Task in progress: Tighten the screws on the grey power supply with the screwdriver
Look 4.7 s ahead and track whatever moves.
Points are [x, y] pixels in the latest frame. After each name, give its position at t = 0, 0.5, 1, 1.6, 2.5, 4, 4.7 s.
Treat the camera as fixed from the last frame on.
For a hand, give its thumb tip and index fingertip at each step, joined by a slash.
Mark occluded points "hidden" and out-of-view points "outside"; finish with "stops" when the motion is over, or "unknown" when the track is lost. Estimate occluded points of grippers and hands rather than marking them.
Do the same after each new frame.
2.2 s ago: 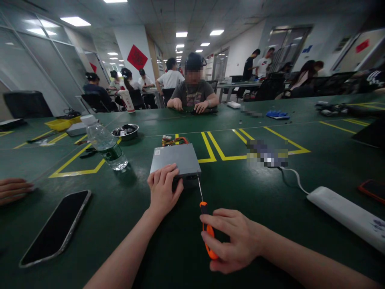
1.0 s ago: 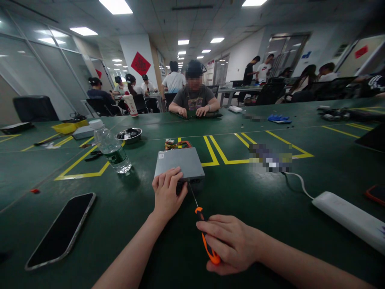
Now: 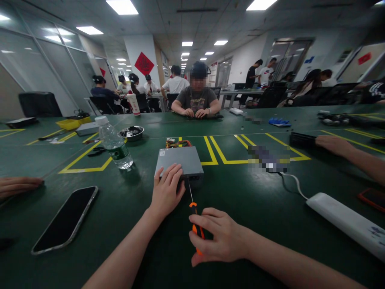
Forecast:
right hand: [193, 267]/[192, 238] [195, 255]/[187, 241] [192, 256]/[186, 244] [193, 258]/[187, 243] [195, 259]/[189, 240] [193, 257]/[190, 242] [195, 261]/[192, 240]

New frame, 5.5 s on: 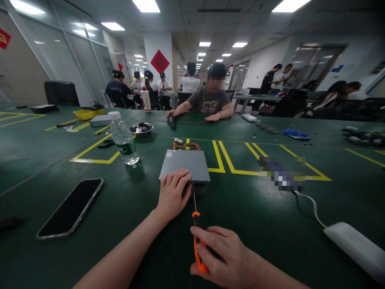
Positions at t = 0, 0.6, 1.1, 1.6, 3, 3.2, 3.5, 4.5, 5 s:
orange and black screwdriver: [197, 226] [216, 233] [217, 225] [218, 225] [210, 228] [209, 227] [211, 226] [212, 231] [204, 226]
right hand: [197, 270]/[197, 253] [224, 267]/[214, 259] [224, 264]/[214, 247] [226, 260]/[214, 247] [211, 262]/[204, 252] [209, 262]/[205, 253] [216, 274]/[209, 252] [217, 274]/[212, 255] [209, 268]/[205, 248]

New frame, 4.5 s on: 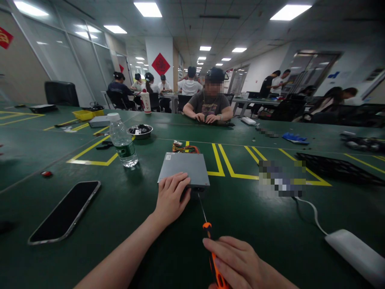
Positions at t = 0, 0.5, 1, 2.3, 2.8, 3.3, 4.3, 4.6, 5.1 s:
orange and black screwdriver: [211, 238] [203, 233] [197, 233] [193, 233] [190, 233] [193, 233] [190, 235] stops
right hand: [216, 285]/[211, 265] [207, 278]/[203, 256] [198, 281]/[191, 260] [192, 275]/[193, 265] [188, 274]/[190, 267] [189, 272]/[190, 264] [188, 269]/[187, 265] [188, 275]/[177, 257] [187, 281]/[180, 259]

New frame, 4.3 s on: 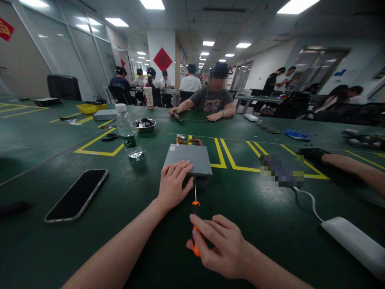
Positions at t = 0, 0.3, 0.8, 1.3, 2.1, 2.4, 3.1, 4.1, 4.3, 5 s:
orange and black screwdriver: [196, 214] [194, 213] [196, 213] [196, 214] [207, 216] [219, 213] [218, 213] [217, 213] [213, 210] [213, 215]
right hand: [195, 241]/[194, 238] [195, 246]/[185, 231] [194, 250]/[188, 232] [190, 256]/[185, 234] [212, 258]/[201, 238] [225, 251]/[213, 234] [223, 253]/[211, 236] [216, 242]/[210, 235] [213, 252]/[206, 235] [213, 260]/[205, 233]

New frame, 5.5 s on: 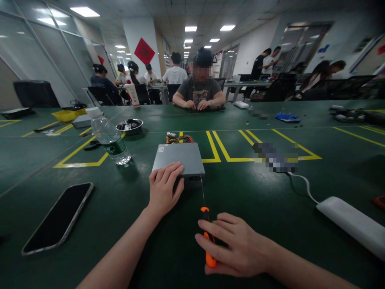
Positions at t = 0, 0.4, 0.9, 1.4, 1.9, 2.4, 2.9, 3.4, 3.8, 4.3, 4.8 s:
orange and black screwdriver: [206, 220] [211, 218] [209, 219] [208, 220] [208, 219] [211, 219] [209, 220] [209, 218] [197, 229] [196, 222] [193, 222]
right hand: [208, 272]/[198, 239] [218, 271]/[207, 240] [215, 274]/[205, 241] [215, 274]/[205, 243] [215, 273]/[206, 244] [218, 284]/[207, 243] [211, 275]/[211, 247] [209, 265]/[211, 243] [205, 277]/[200, 261] [203, 262]/[197, 250] [198, 256]/[186, 252]

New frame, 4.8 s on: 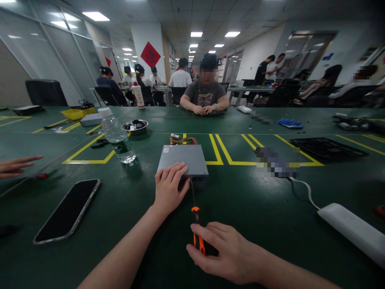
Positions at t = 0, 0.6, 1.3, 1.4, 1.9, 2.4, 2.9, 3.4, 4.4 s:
right hand: [201, 252]/[190, 248] [201, 264]/[193, 245] [199, 263]/[195, 248] [200, 262]/[200, 249] [197, 262]/[194, 249] [199, 259]/[203, 252] [199, 263]/[197, 247] [201, 258]/[195, 240] [197, 215]/[194, 222]

